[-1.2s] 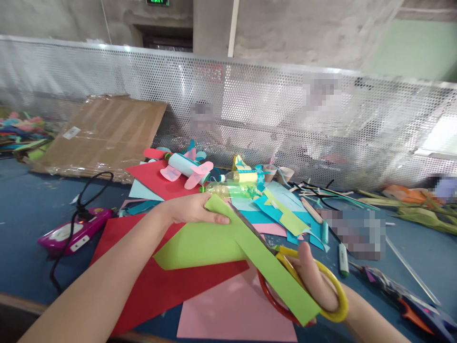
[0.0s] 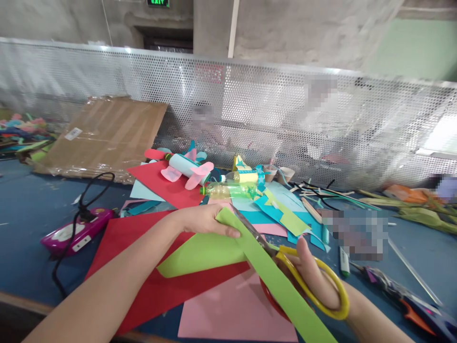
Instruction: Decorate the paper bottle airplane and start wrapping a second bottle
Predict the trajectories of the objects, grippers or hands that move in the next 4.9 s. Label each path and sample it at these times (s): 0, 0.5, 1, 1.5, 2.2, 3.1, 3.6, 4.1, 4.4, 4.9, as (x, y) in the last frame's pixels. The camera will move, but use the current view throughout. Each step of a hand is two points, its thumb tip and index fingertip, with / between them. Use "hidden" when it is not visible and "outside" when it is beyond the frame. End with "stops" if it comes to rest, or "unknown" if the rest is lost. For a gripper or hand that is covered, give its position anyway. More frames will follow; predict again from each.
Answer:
scissors with yellow and red handles: (281, 259) (282, 259) (288, 221) (298, 222) (309, 223) stops
lime green paper sheet: (207, 251) (209, 255) (211, 249) (227, 251) (249, 253) (265, 231) (259, 242) (258, 254) (254, 276) (254, 279)
lime green paper strip: (273, 277) (272, 283) (276, 262) (306, 236) (280, 201) (291, 203) (300, 204) stops
green plastic bottle: (227, 191) (227, 191) (227, 191) (227, 191) (227, 191) (230, 189) (212, 206) (226, 209) (235, 211) (252, 215)
left hand: (242, 240)/(250, 236) (246, 246)/(251, 243) (247, 232)/(246, 225) (243, 208)/(243, 205) (244, 213)/(239, 212) (215, 193)/(216, 179) (212, 215)/(222, 194) (234, 221)/(234, 206) (233, 234)/(239, 211) (236, 229)/(237, 212)
right hand: (291, 237)/(263, 280) (281, 237)/(273, 278) (279, 219)/(284, 237) unknown

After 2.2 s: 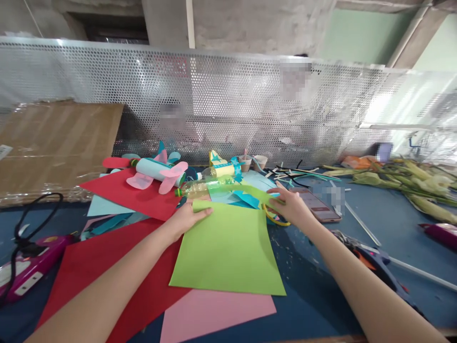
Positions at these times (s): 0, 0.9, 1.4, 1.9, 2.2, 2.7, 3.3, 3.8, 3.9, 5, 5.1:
lime green paper sheet: (228, 248) (245, 222) (239, 234) (238, 246) (236, 268) (236, 271) (234, 271) (228, 268) (229, 268) (224, 251) (223, 248)
green plastic bottle: (206, 187) (205, 188) (188, 209) (202, 210) (211, 210) (227, 210) (228, 209) hidden hidden hidden hidden
left hand: (219, 210)/(216, 210) (191, 195)/(190, 180) (189, 218)/(198, 195) (210, 220)/(210, 204) (211, 233)/(216, 209) (212, 227)/(213, 210) (213, 222)/(215, 208) (215, 210)/(216, 211) (214, 210)/(218, 210) (220, 224)/(221, 199) (219, 223)/(220, 199)
right hand: (270, 202)/(265, 197) (261, 208)/(260, 203) (254, 214)/(255, 211) unknown

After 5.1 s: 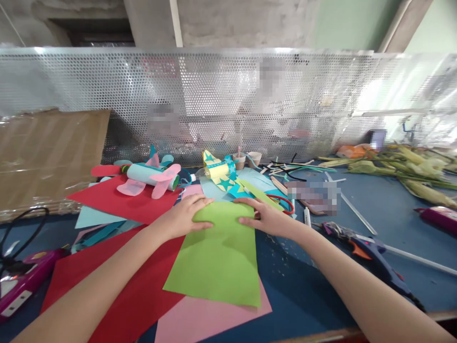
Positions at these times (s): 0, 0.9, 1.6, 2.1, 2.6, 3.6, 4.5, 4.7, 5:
lime green paper sheet: (218, 251) (214, 250) (219, 240) (220, 227) (228, 203) (226, 222) (225, 230) (224, 231) (221, 232)
left hand: (213, 225)/(213, 201) (204, 208)/(209, 202) (209, 225)/(211, 199) (198, 226)/(214, 201) (203, 209)/(211, 188) unknown
right hand: (237, 219)/(232, 203) (232, 222)/(232, 196) (235, 229)/(230, 200) (236, 225)/(234, 200) (248, 209)/(239, 193) (237, 233)/(238, 212) (236, 242)/(238, 221) (237, 230)/(239, 223) (236, 233)/(239, 223)

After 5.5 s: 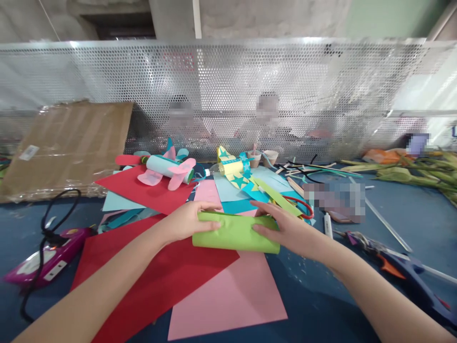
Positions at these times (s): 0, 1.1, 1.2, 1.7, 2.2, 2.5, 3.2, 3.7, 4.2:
lime green paper sheet: (236, 232) (237, 241) (237, 239) (237, 241) (236, 241) (231, 240) (235, 241) (235, 238) (231, 235)
left hand: (225, 225)/(224, 211) (219, 230)/(218, 232) (219, 228)/(218, 233) (219, 232)/(222, 236) (222, 237)/(229, 240) (214, 237)/(217, 230) (205, 236)/(212, 229) (218, 242)/(220, 217) (215, 240)/(219, 220)
right hand: (253, 226)/(248, 206) (255, 231)/(250, 230) (255, 229)/(248, 228) (258, 231)/(249, 231) (261, 234)/(243, 233) (261, 232)/(243, 232) (260, 229)/(253, 227) (258, 229)/(252, 221) (258, 236)/(254, 216)

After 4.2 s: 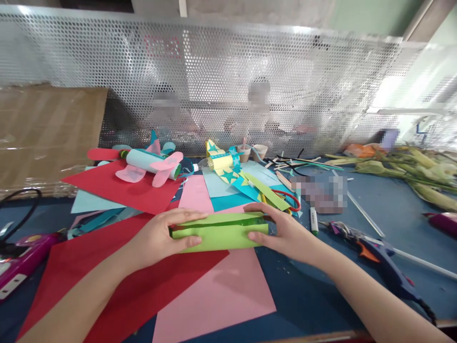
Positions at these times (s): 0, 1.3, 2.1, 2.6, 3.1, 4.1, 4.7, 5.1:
lime green paper sheet: (220, 233) (218, 237) (221, 236) (222, 235) (229, 233) (240, 232) (240, 232) (219, 231)
green plastic bottle: (221, 224) (220, 225) hidden hidden hidden (167, 231) (166, 230) (185, 226)
left hand: (202, 240)/(207, 218) (198, 243)/(207, 222) (201, 246)/(209, 228) (198, 240)/(211, 231) (215, 231)/(216, 227) (237, 224)/(247, 221) (234, 224)/(236, 227) (207, 227)/(213, 225)
right hand: (247, 233)/(244, 212) (248, 232)/(238, 214) (250, 236)/(239, 224) (249, 234)/(238, 225) (248, 230)/(236, 223) (251, 227)/(246, 223) stops

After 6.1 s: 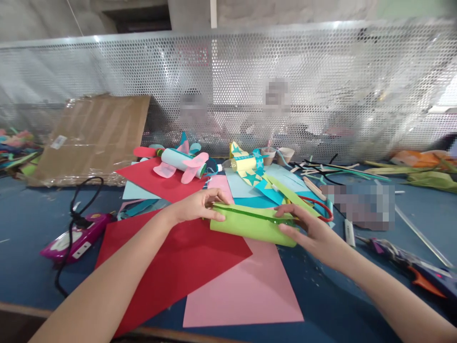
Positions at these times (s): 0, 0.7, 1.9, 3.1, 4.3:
green plastic bottle: (248, 214) (251, 217) (259, 217) hidden hidden
left hand: (224, 220)/(228, 207) (234, 232)/(243, 202) (240, 221)/(251, 214) (241, 228)/(249, 222) (227, 225)/(227, 210)
right hand: (278, 225)/(276, 218) (272, 233)/(270, 205) (271, 227)/(266, 210) (276, 226)/(263, 223) (280, 226)/(263, 217)

